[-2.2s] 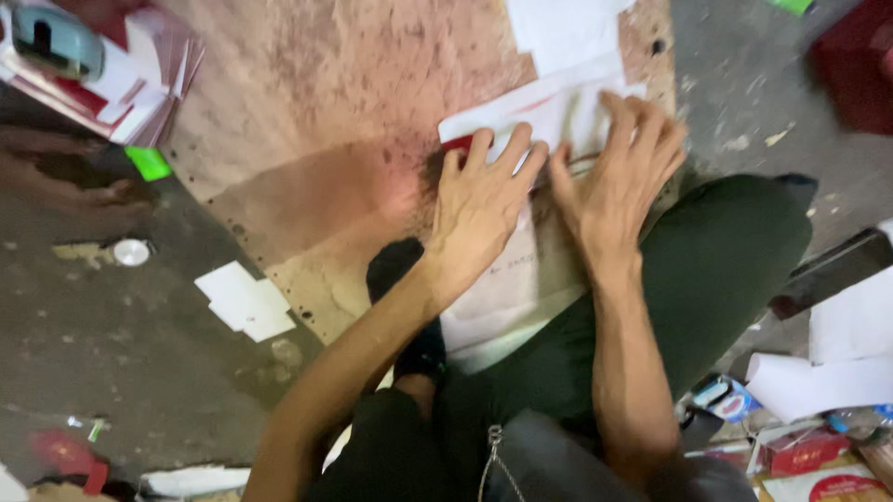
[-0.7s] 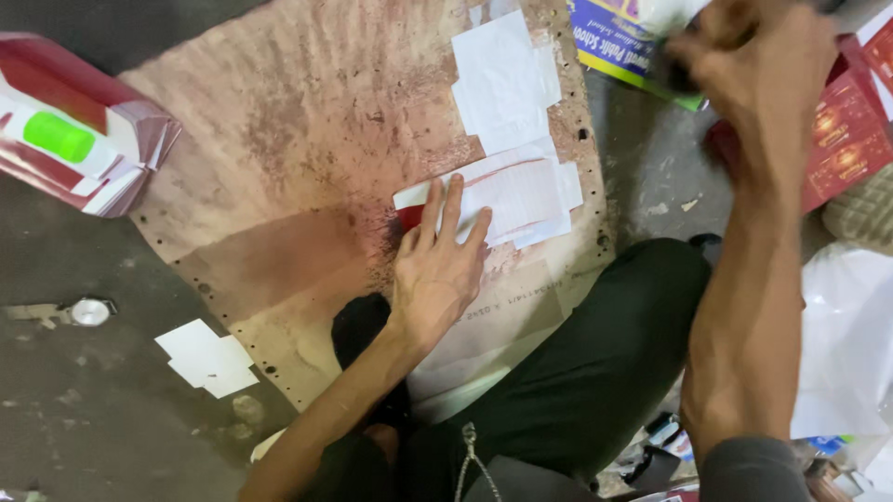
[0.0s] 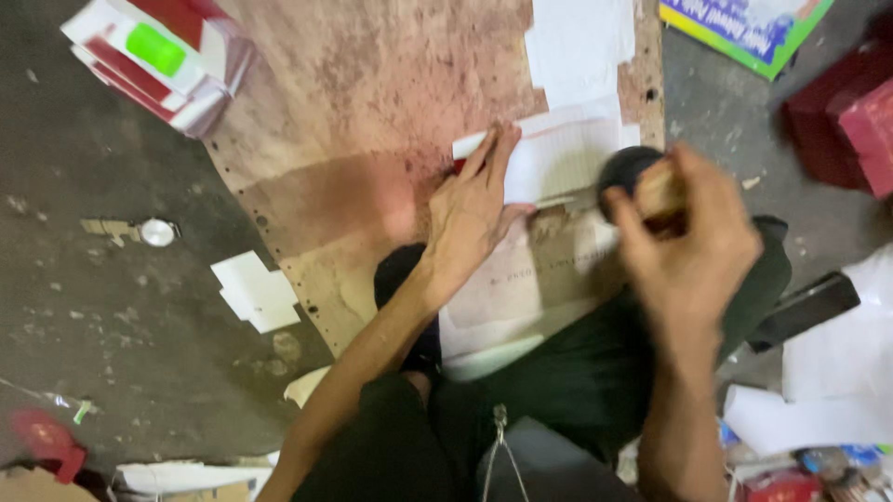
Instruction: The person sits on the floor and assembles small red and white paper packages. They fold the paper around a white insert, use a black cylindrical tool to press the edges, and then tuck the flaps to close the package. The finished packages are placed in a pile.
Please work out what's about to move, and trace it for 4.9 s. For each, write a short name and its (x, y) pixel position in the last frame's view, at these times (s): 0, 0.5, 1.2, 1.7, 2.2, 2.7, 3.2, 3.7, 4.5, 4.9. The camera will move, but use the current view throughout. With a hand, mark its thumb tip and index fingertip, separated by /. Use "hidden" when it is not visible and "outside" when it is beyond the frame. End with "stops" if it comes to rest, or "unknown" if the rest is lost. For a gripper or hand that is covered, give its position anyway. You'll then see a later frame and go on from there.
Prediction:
black pressing tool with wooden handle: (642, 190) (558, 238) (624, 189) (540, 165) (580, 155) (683, 158) (609, 147) (550, 180) (616, 135) (547, 173)
left hand: (533, 212)/(506, 133) (515, 191)/(514, 128) (516, 204)/(518, 157) (507, 211)/(488, 134) (520, 209)/(506, 131) (493, 207)/(540, 179) (523, 221)/(497, 144) (500, 212)/(502, 134) (491, 204)/(531, 178) (485, 203)/(499, 137)
right hand: (615, 189)/(670, 146) (559, 232)/(557, 198) (604, 193)/(627, 153) (538, 190)/(557, 163) (562, 167)/(596, 132) (679, 121)/(703, 101) (604, 164)/(646, 124) (525, 181)/(560, 141) (598, 154)/(621, 115) (538, 208)/(576, 166)

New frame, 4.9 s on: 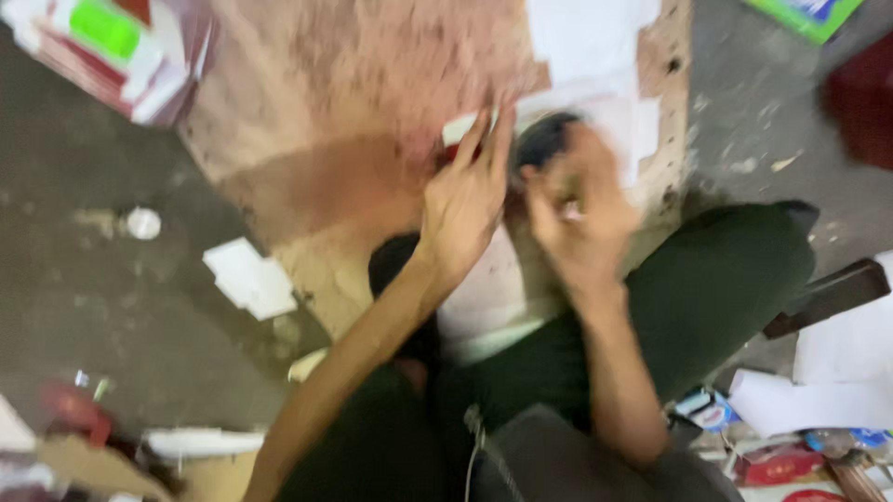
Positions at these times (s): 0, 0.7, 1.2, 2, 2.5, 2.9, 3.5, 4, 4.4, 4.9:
black pressing tool with wooden handle: (550, 153) (599, 155) (605, 143) (551, 166) (553, 118) (740, 10) (773, 3) stops
stack of red and white paper blanks: (530, 132) (530, 132) (530, 132) (530, 132) (530, 132) (535, 130) (334, 86) (341, 92) stops
stack of red and white paper blanks: hidden hidden hidden hidden hidden hidden (541, 146) (587, 148) (580, 142) (488, 214)
left hand: (485, 184)/(498, 111) (492, 180)/(553, 138) (500, 192)/(537, 154) (506, 192)/(482, 103) (509, 188)/(502, 154) (498, 161)/(518, 105) (339, 86)/outside (521, 137)/(542, 95) (548, 147)/(567, 54) (489, 244)/(481, 213)
right hand: (539, 193)/(582, 146) (585, 146)/(624, 95) (583, 148)/(636, 110) (539, 178)/(598, 139) (552, 139)/(607, 95) (708, 69)/(751, 25) (548, 209)/(592, 116) (582, 207)/(641, 167) (576, 181)/(637, 163) (545, 242)/(571, 221)

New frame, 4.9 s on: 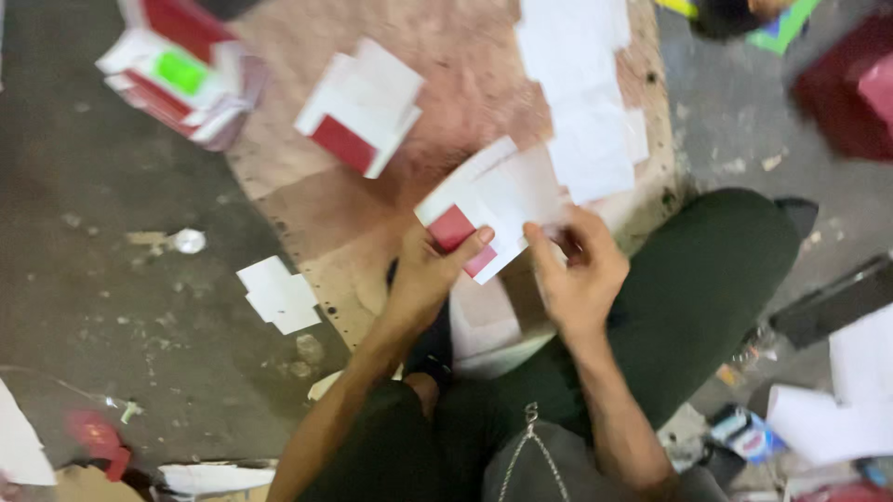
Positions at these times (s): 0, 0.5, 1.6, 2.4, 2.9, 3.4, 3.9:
stack of red and white paper blanks: (486, 209) (456, 250) (395, 219) (424, 209) (432, 241) (443, 249) (443, 258)
pile of folded red paper packages: hidden hidden (394, 236) (380, 221) (371, 210) stops
left hand: (485, 234)/(480, 209) (437, 277)/(438, 247) (377, 251)/(375, 213) (406, 252)/(407, 229) (414, 249)/(414, 232) (419, 251)/(404, 218) (395, 257)/(395, 225)
right hand: (538, 236)/(561, 216) (482, 256)/(497, 251) (451, 251)/(460, 225) (469, 241)/(465, 226) (467, 249)/(469, 229) (464, 239)/(464, 223) (467, 256)/(464, 240)

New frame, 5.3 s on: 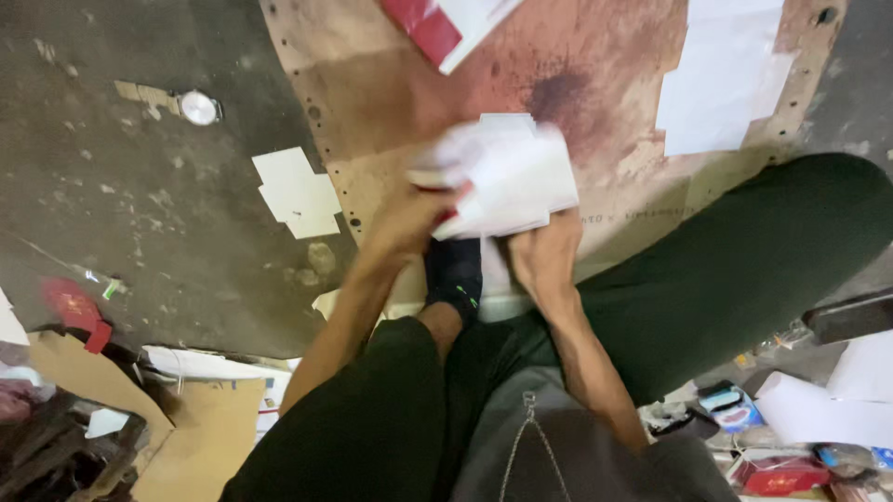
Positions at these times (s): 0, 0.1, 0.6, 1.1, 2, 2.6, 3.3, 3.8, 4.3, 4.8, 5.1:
stack of red and white paper blanks: (500, 179) (498, 204) (484, 186) (471, 153) (486, 186) (480, 154) (471, 153) (472, 145) (473, 182) (494, 191) (489, 189)
left hand: (472, 205)/(468, 177) (481, 210)/(463, 157) (455, 199)/(458, 163) (466, 184)/(459, 162) (473, 161)/(456, 122) (457, 202)/(441, 192) (462, 189)/(450, 164) (461, 180)/(450, 158) (449, 185)/(434, 164) (457, 207)/(453, 183) (467, 173)/(457, 161)
right hand: (538, 219)/(534, 206) (537, 204)/(531, 186) (527, 213)/(530, 192) (528, 206)/(530, 185) (524, 187)/(523, 167) (521, 230)/(523, 205) (514, 214)/(525, 188) (509, 203)/(521, 175) (535, 246)/(541, 215) (517, 250)/(515, 233) (523, 209)/(522, 186)

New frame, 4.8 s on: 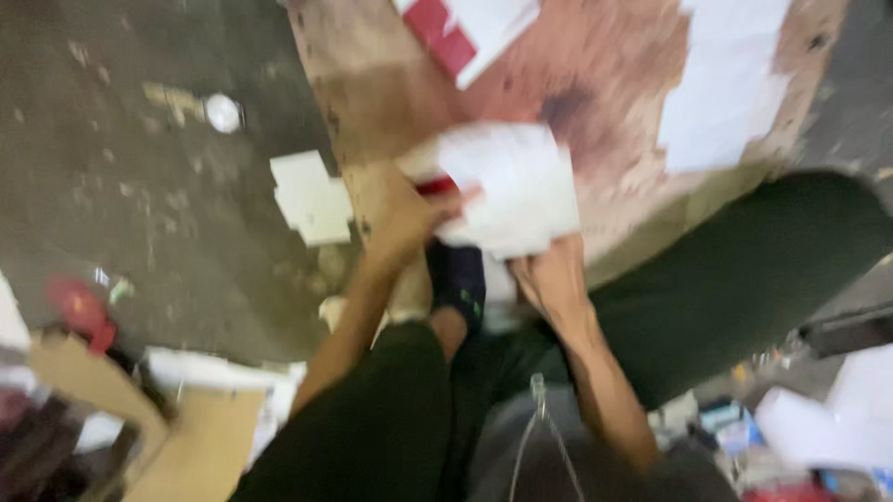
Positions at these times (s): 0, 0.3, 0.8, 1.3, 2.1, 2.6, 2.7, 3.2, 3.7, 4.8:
stack of red and white paper blanks: (500, 188) (495, 186) (497, 176) (486, 169) (491, 164) (476, 144) (505, 194) (456, 139) (482, 141) (465, 143)
pile of folded red paper packages: hidden hidden hidden hidden hidden (513, 192) (514, 187) (518, 162) (523, 171) (522, 175)
left hand: (465, 202)/(460, 180) (475, 170)/(465, 160) (475, 179)/(462, 168) (473, 172)/(461, 164) (480, 172)/(465, 153) (478, 169)/(461, 164) (490, 161)/(465, 141) (440, 146)/(420, 139) (473, 158)/(462, 132) (443, 165)/(438, 152)
right hand: (520, 246)/(519, 230) (528, 205)/(527, 184) (528, 204)/(528, 182) (525, 209)/(525, 196) (527, 209)/(530, 188) (518, 233)/(532, 212) (521, 203)/(534, 173) (526, 222)/(516, 187) (519, 212)/(531, 182) (509, 214)/(520, 192)

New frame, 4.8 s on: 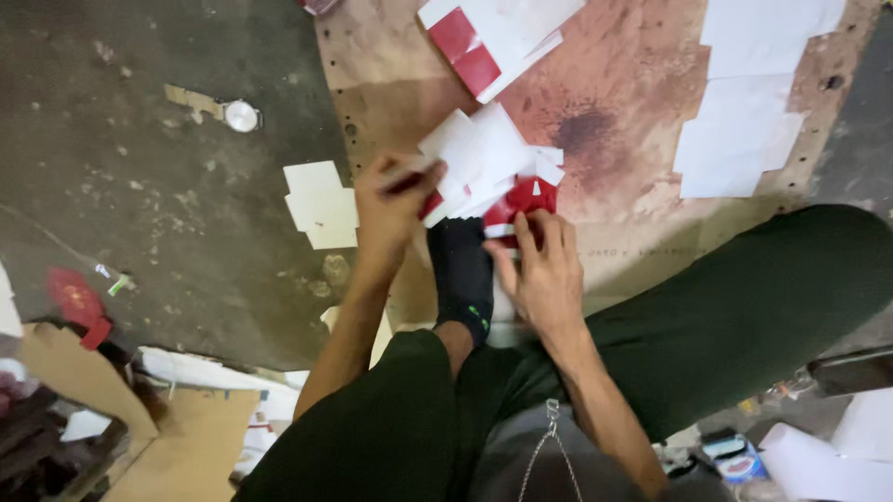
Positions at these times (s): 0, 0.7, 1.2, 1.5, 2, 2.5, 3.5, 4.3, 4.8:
stack of red and white paper blanks: (472, 165) (493, 167) (484, 193) (471, 175) (487, 203) (489, 201) (480, 180) hidden hidden
pile of folded red paper packages: (527, 198) (546, 185) (547, 181) (543, 189) (543, 166) (540, 184) (539, 176) (537, 195) (525, 182)
left hand: (449, 185)/(445, 172) (463, 189)/(455, 172) (476, 188)/(462, 184) (468, 188)/(464, 180) (457, 201)/(449, 197) (471, 197)/(465, 184) (486, 197)/(461, 184) (498, 204)/(503, 166) (509, 216)/(514, 184)
right hand: (512, 235)/(524, 214) (513, 235)/(534, 209) (522, 241)/(534, 222) (521, 236)/(533, 214) (539, 217)/(550, 212) (520, 241)/(532, 215) (520, 239)/(536, 212) (528, 236)/(526, 216) (531, 228)/(564, 181)

